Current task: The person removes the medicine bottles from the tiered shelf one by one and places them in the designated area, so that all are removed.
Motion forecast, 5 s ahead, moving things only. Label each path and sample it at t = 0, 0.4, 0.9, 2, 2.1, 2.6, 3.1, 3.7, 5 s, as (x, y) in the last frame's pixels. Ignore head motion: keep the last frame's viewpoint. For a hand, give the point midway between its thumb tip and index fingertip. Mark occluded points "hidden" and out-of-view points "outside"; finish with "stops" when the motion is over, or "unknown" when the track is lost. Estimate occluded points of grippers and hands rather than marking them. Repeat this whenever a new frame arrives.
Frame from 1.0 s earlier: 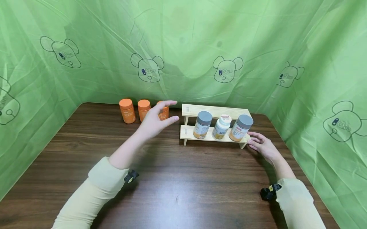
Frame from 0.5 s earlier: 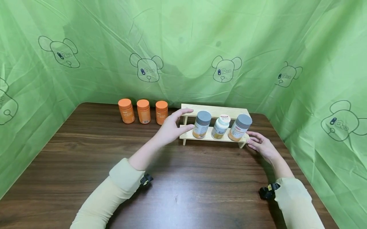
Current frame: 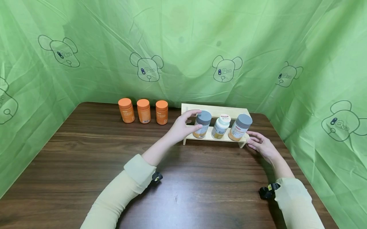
gray-capped bottle with gray and orange label: (202, 125) (202, 125) (202, 125) (199, 127) (198, 128) (189, 129) (176, 128) (164, 129) (162, 130)
left hand: (201, 118) (203, 117) (203, 117) (201, 120) (199, 120) (189, 120) (174, 120) (161, 123) (159, 118)

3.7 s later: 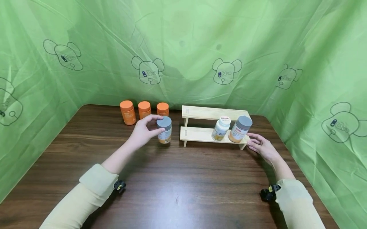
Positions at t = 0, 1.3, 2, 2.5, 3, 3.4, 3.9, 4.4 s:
left hand: (162, 124) (159, 119) (170, 111) (189, 107) (209, 111) (220, 115) (224, 121) (225, 122)

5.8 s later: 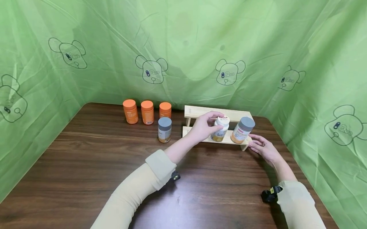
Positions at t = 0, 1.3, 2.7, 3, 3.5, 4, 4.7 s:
white bottle with yellow label: (220, 128) (193, 121) (146, 123) (145, 124) (145, 128) stops
left hand: (224, 121) (193, 112) (141, 115) (139, 117) (141, 121) (142, 122) (143, 115)

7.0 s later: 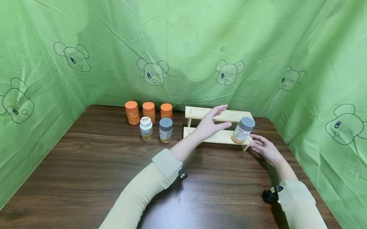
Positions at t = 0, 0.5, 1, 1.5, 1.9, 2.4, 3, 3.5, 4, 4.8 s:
larger gray-capped bottle with white and orange label: (243, 130) (243, 130) (244, 131) (244, 131) (243, 131) (240, 132) (230, 130) (224, 127) (215, 123) (185, 115)
left hand: (230, 114) (242, 120) (248, 123) (249, 125) (248, 125) (244, 125) (236, 123) (229, 119) (219, 114) (185, 105)

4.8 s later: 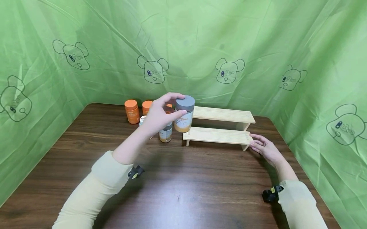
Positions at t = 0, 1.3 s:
larger gray-capped bottle with white and orange label: (184, 114) (126, 119)
left hand: (184, 104) (120, 111)

